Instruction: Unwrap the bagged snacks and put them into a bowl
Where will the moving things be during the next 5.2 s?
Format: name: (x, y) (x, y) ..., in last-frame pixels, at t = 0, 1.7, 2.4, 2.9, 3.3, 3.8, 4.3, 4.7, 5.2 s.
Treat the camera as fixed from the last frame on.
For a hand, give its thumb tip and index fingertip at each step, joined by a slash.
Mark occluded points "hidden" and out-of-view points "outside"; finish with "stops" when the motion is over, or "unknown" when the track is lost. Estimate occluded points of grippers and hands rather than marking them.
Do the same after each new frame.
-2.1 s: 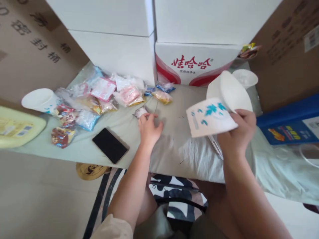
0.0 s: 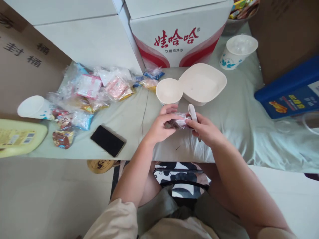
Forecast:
white pen-shaped cutter: (193, 118) (215, 104) (204, 114) stops
bunch of dark brown snack packets: (179, 121) (183, 126) (174, 130) (173, 130) (185, 122) (185, 124) (179, 121) (183, 119) (184, 125)
clear plastic wrap: (180, 121) (184, 128) (175, 127) (171, 127) (186, 125) (186, 129) (183, 127) (185, 126) (159, 122)
left hand: (180, 128)/(181, 120) (184, 131)/(180, 114) (159, 122)/(164, 117) (174, 122)/(168, 128) (183, 133)/(185, 137) (185, 123)/(181, 117) (175, 116)/(172, 118) (176, 112)/(175, 118) (137, 101)/(147, 113)
right hand: (184, 120)/(184, 117) (210, 115)/(210, 109) (194, 122)/(192, 123) (182, 131)/(180, 126) (182, 124)/(189, 117) (194, 117)/(191, 115) (206, 114)/(212, 109) (190, 117)/(187, 119) (187, 122)/(183, 121)

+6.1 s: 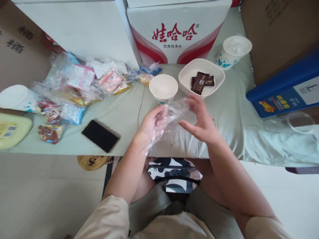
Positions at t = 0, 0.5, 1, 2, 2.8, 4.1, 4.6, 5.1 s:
clear plastic wrap: (164, 121) (163, 132) (161, 130) (169, 134) (177, 135) (176, 131) (173, 134) (173, 131)
left hand: (164, 104)/(161, 116) (166, 110)/(164, 116) (159, 106)/(153, 113) (160, 108)/(157, 114) (177, 121)/(175, 118) (171, 110)/(167, 110) (183, 125)/(177, 122) (176, 110)/(173, 117)
right hand: (180, 121)/(186, 99) (179, 118)/(182, 107) (179, 120)/(181, 106) (174, 126)/(175, 116) (181, 117)/(179, 119) (188, 112)/(184, 115) (180, 120)/(176, 123) (180, 118)/(179, 116)

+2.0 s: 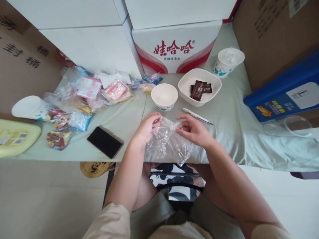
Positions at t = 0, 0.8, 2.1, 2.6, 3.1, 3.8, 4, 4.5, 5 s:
clear plastic wrap: (170, 139) (178, 140) (177, 136) (175, 139) (175, 136) (177, 133) (177, 133) (177, 132) (175, 128)
left hand: (162, 115)/(159, 120) (178, 126)/(176, 124) (172, 116)/(169, 116) (184, 130)/(179, 128) (177, 116)/(174, 123) (178, 120)/(175, 121) (179, 121)/(176, 122) (175, 118)/(172, 117) (163, 114)/(162, 114)
right hand: (175, 131)/(176, 122) (182, 122)/(180, 125) (188, 118)/(185, 120) (181, 125)/(178, 128) (180, 123)/(180, 121) (182, 125)/(182, 121) (182, 124)/(181, 123) (189, 119)/(191, 116) (194, 112)/(193, 111)

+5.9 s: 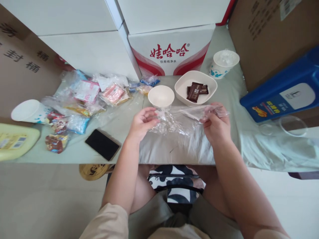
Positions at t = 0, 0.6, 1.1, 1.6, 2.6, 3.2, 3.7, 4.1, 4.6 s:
clear plastic wrap: (182, 120) (180, 134) (180, 124) (177, 121) (178, 134) (169, 133) (169, 128) (173, 129) (177, 121)
left hand: (156, 121)/(152, 109) (152, 122)/(168, 117) (166, 131)/(167, 132) (149, 112)/(153, 107) (153, 116)/(149, 114) (147, 108)/(144, 115) (142, 109)/(140, 106) (154, 119)/(152, 115) (148, 118)/(143, 120)
right hand: (203, 114)/(211, 107) (202, 110)/(202, 116) (198, 114)/(205, 107) (206, 112)/(204, 118) (191, 123)/(187, 121) (197, 116)/(196, 108) (196, 118)/(198, 108) (197, 123)/(193, 113) (214, 113)/(212, 115)

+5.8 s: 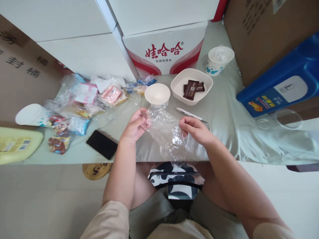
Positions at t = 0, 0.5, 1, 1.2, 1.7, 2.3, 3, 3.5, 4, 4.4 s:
clear plastic wrap: (168, 134) (169, 135) (164, 135) (165, 128) (164, 131) (168, 130) (170, 134) (168, 122) (167, 123) (170, 121)
left hand: (149, 119)/(147, 114) (154, 117)/(148, 117) (139, 113)/(142, 109) (154, 121)/(157, 111) (164, 121)/(163, 117) (145, 110)/(153, 121) (163, 131)/(163, 124) (162, 119)/(161, 116) (143, 108)/(144, 111) (172, 123)/(172, 115)
right hand: (177, 123)/(182, 130) (181, 118)/(185, 126) (173, 125)/(176, 128) (177, 117)/(179, 119) (174, 124)/(175, 118) (189, 123)/(192, 127) (175, 127)/(178, 113) (178, 118)/(179, 118) (186, 113)/(185, 120) (173, 124)/(176, 127)

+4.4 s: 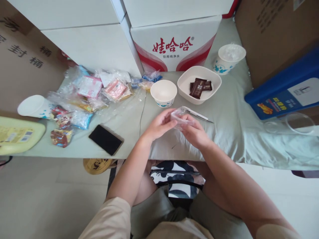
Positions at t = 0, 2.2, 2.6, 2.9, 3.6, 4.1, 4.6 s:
clear plastic wrap: (181, 118) (156, 102) stops
pink snack packets in clear wrap: (116, 90) (127, 96) (129, 97) (129, 101) (129, 121) (169, 121) (176, 119)
left hand: (179, 121)/(178, 113) (128, 106)/(122, 93) (137, 110)/(125, 96) (138, 112)/(129, 100) (130, 108)/(128, 106) (158, 105)/(164, 105) (169, 113)/(173, 112)
right hand: (180, 122)/(182, 125) (179, 130)/(178, 132) (176, 128)/(175, 131) (176, 129)/(176, 132) (176, 129)/(176, 132) (177, 137)/(168, 124) (181, 127)/(179, 127)

